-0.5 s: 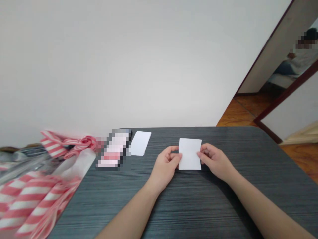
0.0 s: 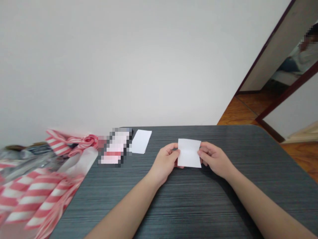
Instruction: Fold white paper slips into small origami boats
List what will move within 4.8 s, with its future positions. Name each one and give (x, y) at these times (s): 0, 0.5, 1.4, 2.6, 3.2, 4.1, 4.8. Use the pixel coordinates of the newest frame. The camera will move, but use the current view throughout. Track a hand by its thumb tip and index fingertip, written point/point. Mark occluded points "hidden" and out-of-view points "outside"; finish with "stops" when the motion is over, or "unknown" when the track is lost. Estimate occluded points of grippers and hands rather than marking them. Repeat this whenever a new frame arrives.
white paper slip: (189, 153) (188, 157) (189, 152) (189, 152) (192, 155) (192, 156) (194, 161)
left hand: (184, 151)/(185, 148) (184, 152)/(183, 147) (183, 150)/(185, 153) (184, 152)/(186, 158) (186, 155)/(187, 162) (187, 155)/(187, 162) (189, 159)/(189, 166)
right hand: (197, 152)/(194, 149) (198, 154)/(193, 152) (197, 152)/(193, 146) (197, 152)/(194, 146) (197, 153)/(195, 151) (200, 149)/(200, 158) (195, 155)/(193, 158)

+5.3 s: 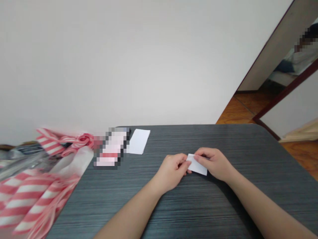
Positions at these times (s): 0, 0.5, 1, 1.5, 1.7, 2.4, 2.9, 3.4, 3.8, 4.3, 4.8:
white paper slip: (197, 165) (198, 167) (199, 170) (197, 166) (196, 163) (192, 159) (190, 153) (190, 159) (190, 158) (191, 160) (190, 158)
left hand: (191, 162)/(191, 171) (191, 164)/(191, 174) (192, 167)/(191, 176) (191, 163)/(191, 171) (190, 161)/(190, 167) (187, 156)/(187, 160) (187, 155)/(186, 164) (188, 155)/(188, 162) (187, 155)/(188, 154) (183, 153)/(186, 155) (187, 157)/(185, 155)
right hand: (195, 157)/(194, 162) (194, 157)/(194, 162) (193, 159)/(194, 163) (196, 156)/(197, 162) (197, 156)/(197, 161) (200, 155)/(204, 164) (199, 153)/(202, 163) (196, 159)/(198, 162) (196, 157)/(195, 153) (198, 157)/(194, 158) (197, 159)/(194, 151)

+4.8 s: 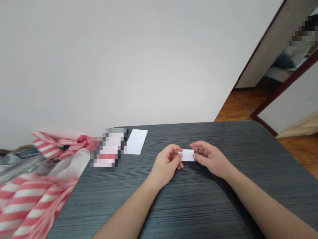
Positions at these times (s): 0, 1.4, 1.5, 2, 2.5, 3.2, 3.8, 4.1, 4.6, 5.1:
white paper slip: (187, 155) (186, 154) (186, 155) (186, 154) (186, 155) (187, 158) (188, 162) (188, 163) (189, 161) (190, 162)
left hand: (184, 154)/(182, 153) (185, 154)/(184, 153) (184, 154)/(184, 156) (186, 156)/(184, 156) (186, 155)/(183, 157) (187, 158)/(185, 160) (189, 159)/(187, 164) (188, 158)/(187, 168) (185, 155)/(184, 164) (184, 156)/(183, 166)
right hand: (193, 156)/(190, 149) (192, 156)/(194, 161) (192, 157)/(194, 162) (191, 156)/(194, 161) (190, 157)/(193, 162) (192, 155)/(192, 162) (192, 157)/(193, 164) (191, 157)/(192, 165) (193, 156)/(195, 164) (192, 157)/(192, 162)

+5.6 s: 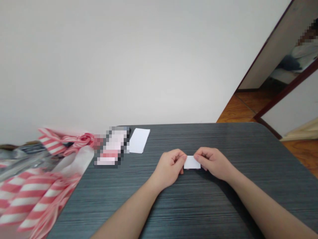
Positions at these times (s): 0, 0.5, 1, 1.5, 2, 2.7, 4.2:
white paper slip: (192, 162) (191, 161) (191, 163) (190, 157) (187, 156) (188, 158) (189, 158)
left hand: (187, 157)/(185, 166) (186, 155)/(185, 163) (189, 158)/(188, 166) (187, 153)/(187, 156) (185, 152)/(187, 154) (187, 153)/(189, 157) (192, 161)/(190, 160)
right hand: (195, 157)/(196, 163) (195, 156)/(200, 165) (194, 158)/(198, 167) (196, 155)/(199, 164) (193, 164)/(191, 159) (194, 163)/(192, 161) (194, 157)/(195, 162)

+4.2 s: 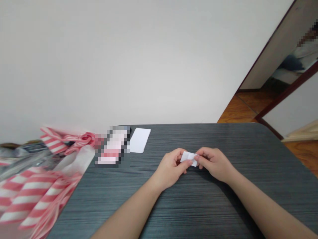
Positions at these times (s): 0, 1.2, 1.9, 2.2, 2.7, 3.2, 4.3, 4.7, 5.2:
left hand: (193, 162)/(190, 161) (191, 160)/(189, 163) (190, 159)/(189, 162) (190, 160)/(189, 162) (191, 161)/(191, 167) (191, 161)/(191, 170) (190, 161)/(189, 169) (191, 160)/(190, 169) (189, 156)/(189, 162)

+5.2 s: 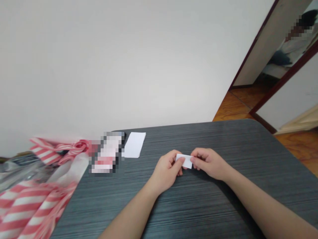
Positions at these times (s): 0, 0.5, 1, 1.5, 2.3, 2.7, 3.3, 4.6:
left hand: (184, 159)/(184, 164) (186, 161)/(185, 164) (186, 161)/(184, 157) (186, 163)/(185, 163) (187, 163)/(185, 164) (186, 164)/(185, 166) (185, 161)/(183, 163) (183, 158)/(183, 156)
right hand: (190, 160)/(192, 165) (190, 160)/(190, 164) (192, 155)/(192, 160) (191, 158)/(189, 161) (189, 161)/(188, 163) (191, 159)/(191, 162) (191, 157)/(191, 160) (189, 166)/(184, 167)

